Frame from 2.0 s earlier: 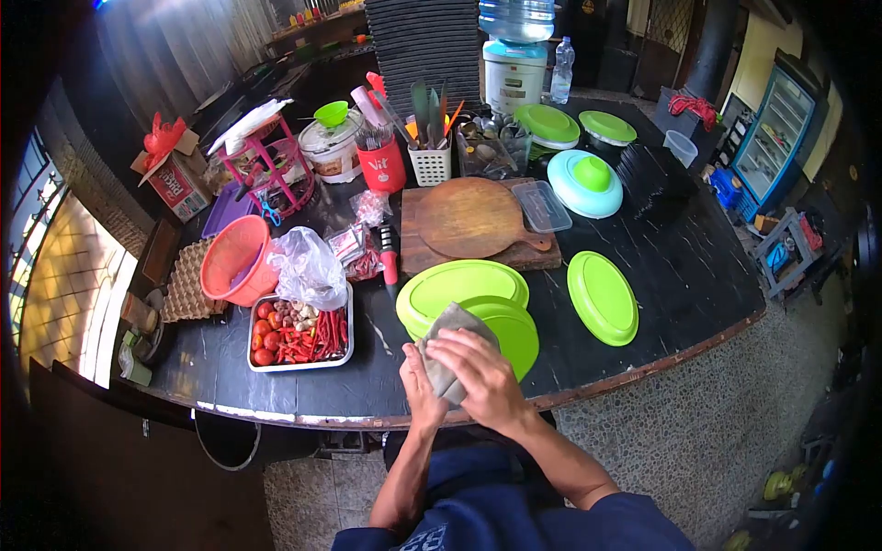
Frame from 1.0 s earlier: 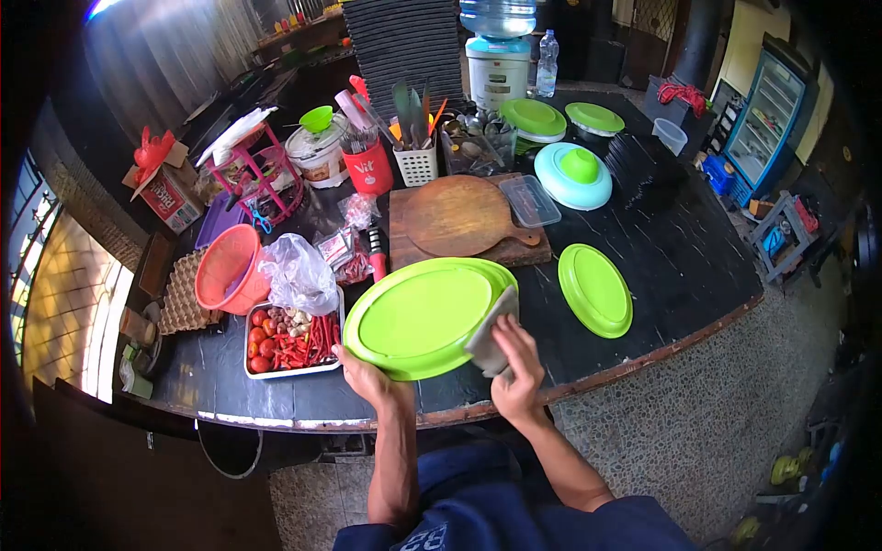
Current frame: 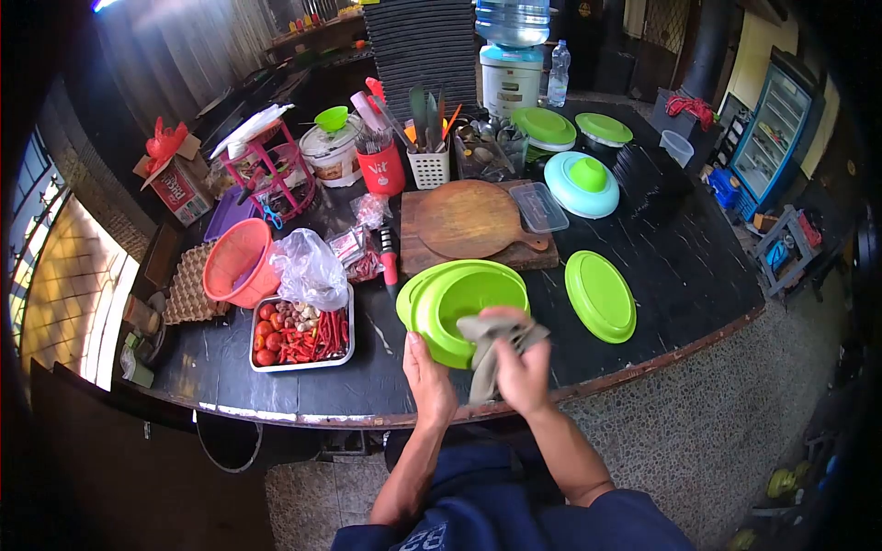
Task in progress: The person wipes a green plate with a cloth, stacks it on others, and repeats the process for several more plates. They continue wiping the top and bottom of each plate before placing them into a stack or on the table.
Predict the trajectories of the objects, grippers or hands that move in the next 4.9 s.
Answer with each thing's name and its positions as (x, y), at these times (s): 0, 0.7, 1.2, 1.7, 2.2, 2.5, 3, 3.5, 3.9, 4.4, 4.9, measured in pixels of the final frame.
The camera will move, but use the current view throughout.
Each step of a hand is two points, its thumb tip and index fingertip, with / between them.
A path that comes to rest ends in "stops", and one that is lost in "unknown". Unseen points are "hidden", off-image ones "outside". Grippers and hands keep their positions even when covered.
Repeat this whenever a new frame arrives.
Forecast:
grey cloth: (493, 344) (453, 326) (531, 326) (567, 332) (574, 317) (555, 313) (521, 325) (483, 349) (517, 335) (483, 361) (551, 322)
green oval plate: (470, 317) (481, 347) (431, 327) (468, 337) (489, 339) (484, 328) (478, 324) (495, 320) (471, 323) (477, 318) (490, 333)
left hand: (407, 335)/(431, 319) (398, 339)/(430, 325) (332, 337)/(358, 320) (360, 328)/(395, 321) (399, 328)/(423, 329) (397, 325)/(426, 322) (398, 327)/(428, 323) (412, 331)/(444, 328) (393, 327)/(424, 324) (403, 328)/(433, 325) (418, 331)/(446, 326)
right hand: (496, 335)/(486, 316) (471, 350)/(449, 329) (533, 331)/(530, 312) (557, 332)/(556, 316) (573, 308)/(568, 307) (554, 326)/(561, 301) (530, 339)/(515, 323) (478, 370)/(459, 347) (523, 348)/(510, 332) (495, 384)/(473, 361) (574, 302)/(563, 293)

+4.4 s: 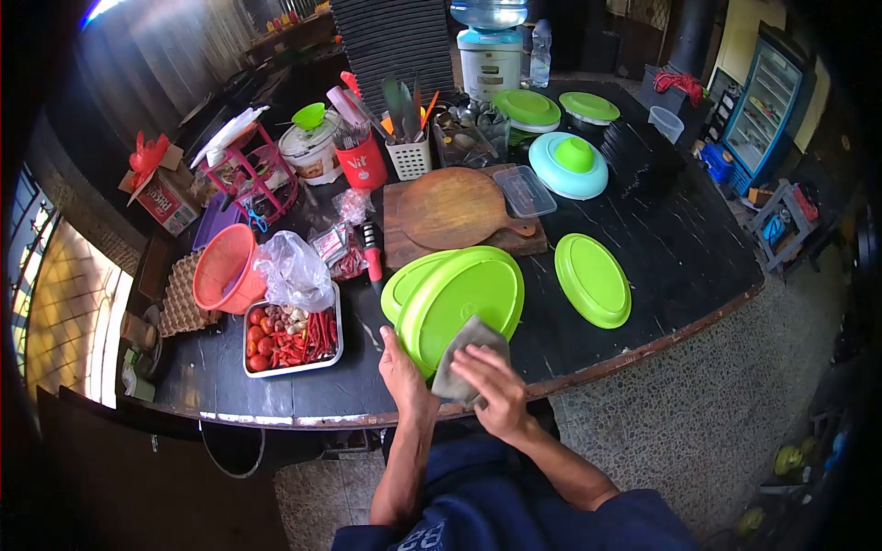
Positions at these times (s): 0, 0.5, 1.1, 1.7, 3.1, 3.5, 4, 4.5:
grey cloth: (467, 358) (538, 313) (470, 363) (617, 337) (654, 325) (620, 337) (612, 314) (595, 333)
green oval plate: (459, 313) (472, 329) (485, 323) (539, 340) (600, 279) (599, 276) (620, 261) (621, 259)
left hand: (384, 328)/(414, 322) (398, 330)/(428, 323) (411, 331)/(444, 329) (484, 283)/(503, 305) (580, 268)/(573, 246) (575, 285)/(549, 269) (611, 267)/(590, 258) (578, 279)/(575, 260)
right hand: (482, 381)/(456, 360) (560, 291)/(550, 282) (473, 370)/(447, 357) (608, 335)/(613, 320) (663, 313)/(666, 313) (631, 321)/(630, 325) (625, 298)/(618, 295) (605, 314)/(600, 312)

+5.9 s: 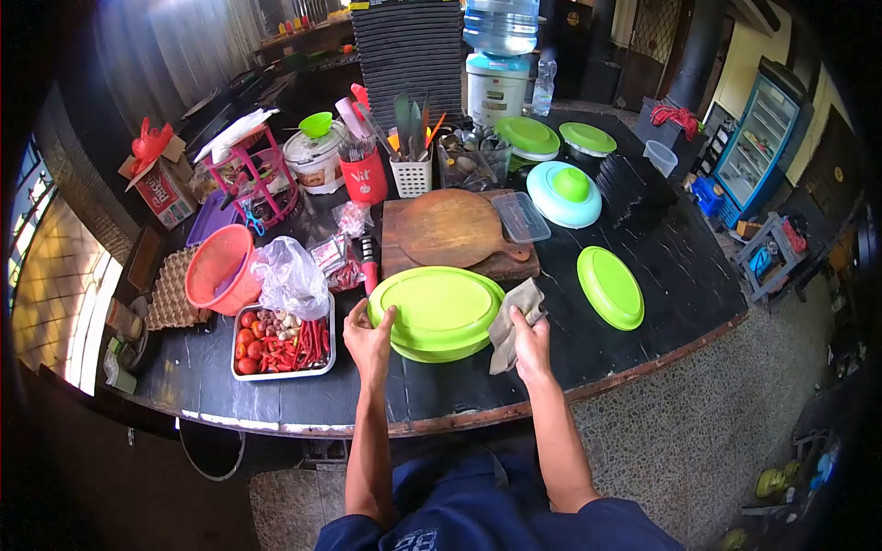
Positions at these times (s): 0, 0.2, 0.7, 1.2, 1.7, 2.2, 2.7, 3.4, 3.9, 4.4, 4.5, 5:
grey cloth: (514, 322) (524, 322) (555, 301) (457, 370) (496, 315) (451, 373) (465, 328) (484, 314) (459, 357) (443, 359) (438, 377) (476, 326)
green oval plate: (436, 304) (438, 313) (470, 337) (474, 327) (461, 340) (436, 331) (460, 343) (454, 338) (432, 332) (457, 336) (452, 334) (456, 345)
left hand: (393, 309)/(368, 301) (396, 319)/(388, 301) (398, 325)/(423, 322) (399, 330)/(428, 330) (396, 338)/(422, 331) (362, 339)/(391, 329) (391, 342)/(418, 335) (388, 337)/(414, 327) (355, 339)/(383, 329) (386, 340)/(410, 331) (377, 337)/(401, 330) (386, 341)/(412, 332)
right hand: (512, 308)/(513, 298) (521, 308)/(526, 297) (551, 303)/(555, 300) (451, 385)/(431, 366) (505, 328)/(498, 301) (460, 389)/(441, 369) (483, 343)/(467, 314) (499, 329)/(484, 303) (462, 370)/(448, 349) (449, 375)/(426, 349) (441, 390)/(415, 371) (493, 339)/(476, 313)

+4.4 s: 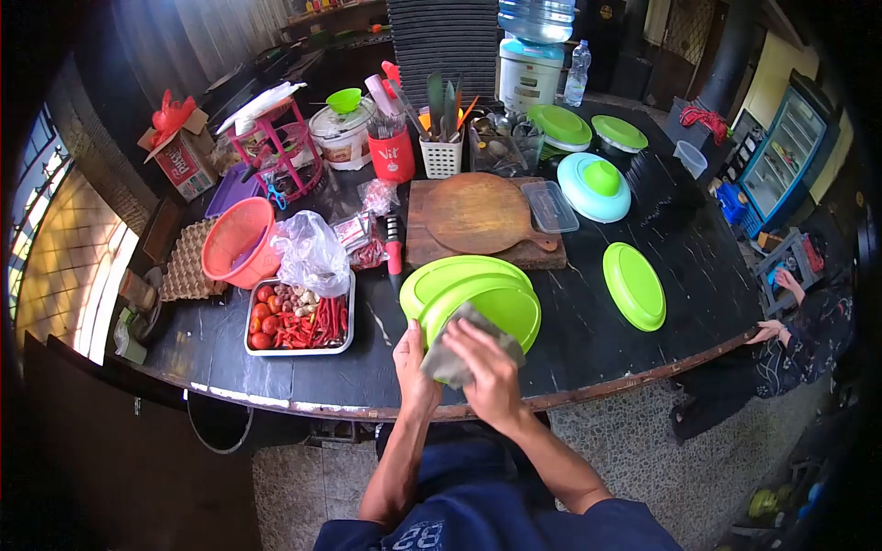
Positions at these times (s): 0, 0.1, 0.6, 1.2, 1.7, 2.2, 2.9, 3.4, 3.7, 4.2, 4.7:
grey cloth: (467, 347) (460, 365) (503, 315) (517, 320) (560, 311) (584, 346) (545, 320) (560, 344) (583, 343) (525, 360) (581, 324)
green oval plate: (481, 324) (475, 321) (478, 334) (454, 329) (457, 336) (473, 362) (476, 348) (484, 336) (511, 340) (569, 323) (534, 328)
left hand: (410, 323)/(435, 315) (400, 320)/(425, 314) (409, 325)/(436, 317) (376, 321)/(404, 313) (360, 324)/(392, 321) (387, 357)/(414, 329) (419, 340)/(423, 312) (412, 349)/(407, 325) (436, 365)/(438, 356) (460, 334)/(487, 324) (447, 325)/(469, 313)
right hand: (472, 364)/(451, 336) (462, 379)/(438, 358) (519, 329)/(504, 301) (526, 328)/(519, 303) (545, 303)/(545, 294) (572, 358)/(584, 345) (544, 323)/(548, 306) (547, 351)/(557, 333) (571, 347)/(590, 327) (499, 380)/(492, 360) (560, 334)/(573, 312)

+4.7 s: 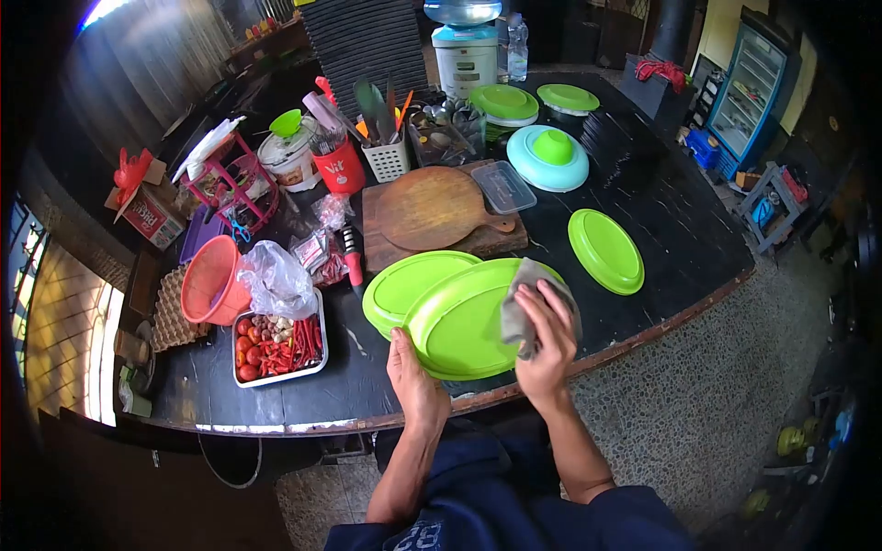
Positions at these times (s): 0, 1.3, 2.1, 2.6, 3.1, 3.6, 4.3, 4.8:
grey cloth: (531, 306) (584, 347) (628, 315) (633, 322) (599, 352) (544, 317) (477, 283) (462, 290)
green oval plate: (485, 318) (565, 286) (611, 254) stops
green oval plate: (411, 285) (411, 285) (411, 285) (411, 285) (411, 285) (428, 293) (420, 289) (420, 308)
left hand: (393, 330)/(417, 313) (507, 244)/(524, 253) (592, 228)/(576, 212) (589, 239)/(576, 217) (401, 289)/(376, 278) (383, 297)/(362, 303) (371, 290)/(355, 293) (355, 300)/(386, 294)
right hand: (511, 320)/(519, 295) (591, 349)/(593, 331) (636, 288)/(639, 301) (645, 291)/(647, 297) (625, 336)/(611, 330) (554, 305)/(554, 298) (494, 301)/(488, 264) (469, 304)/(467, 266)

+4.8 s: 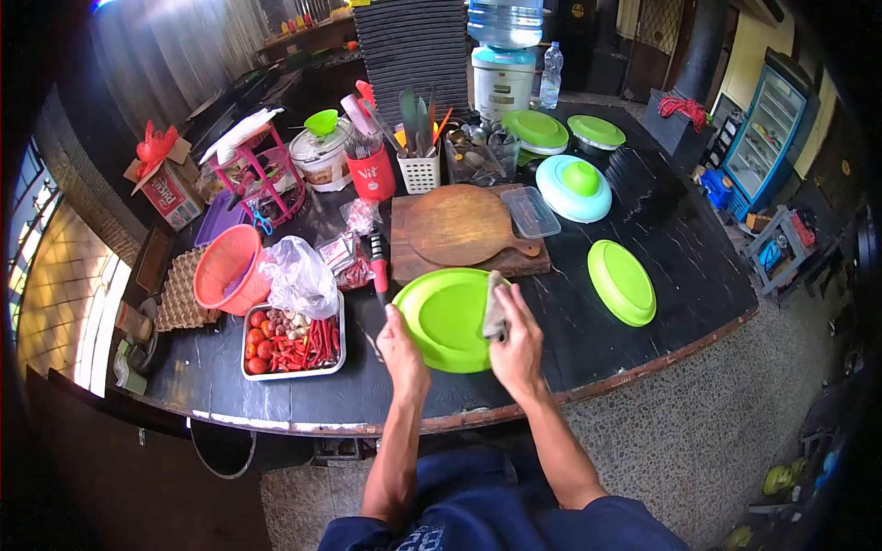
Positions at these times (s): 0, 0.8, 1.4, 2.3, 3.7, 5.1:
grey cloth: (495, 307) (482, 361) (465, 353) (504, 315) (514, 303) (532, 324)
green oval plate: (449, 321) (454, 323) (487, 336) (452, 334) stops
left hand: (391, 306)/(421, 304) (369, 320)/(399, 310) (404, 338)/(432, 332) (380, 328)/(412, 321) (381, 330)/(411, 319) (368, 328)/(401, 318)
right hand: (499, 321)/(503, 285) (481, 371)/(462, 347) (451, 367)/(438, 332) (514, 327)/(510, 293) (522, 314)/(525, 281) (535, 331)/(547, 295)

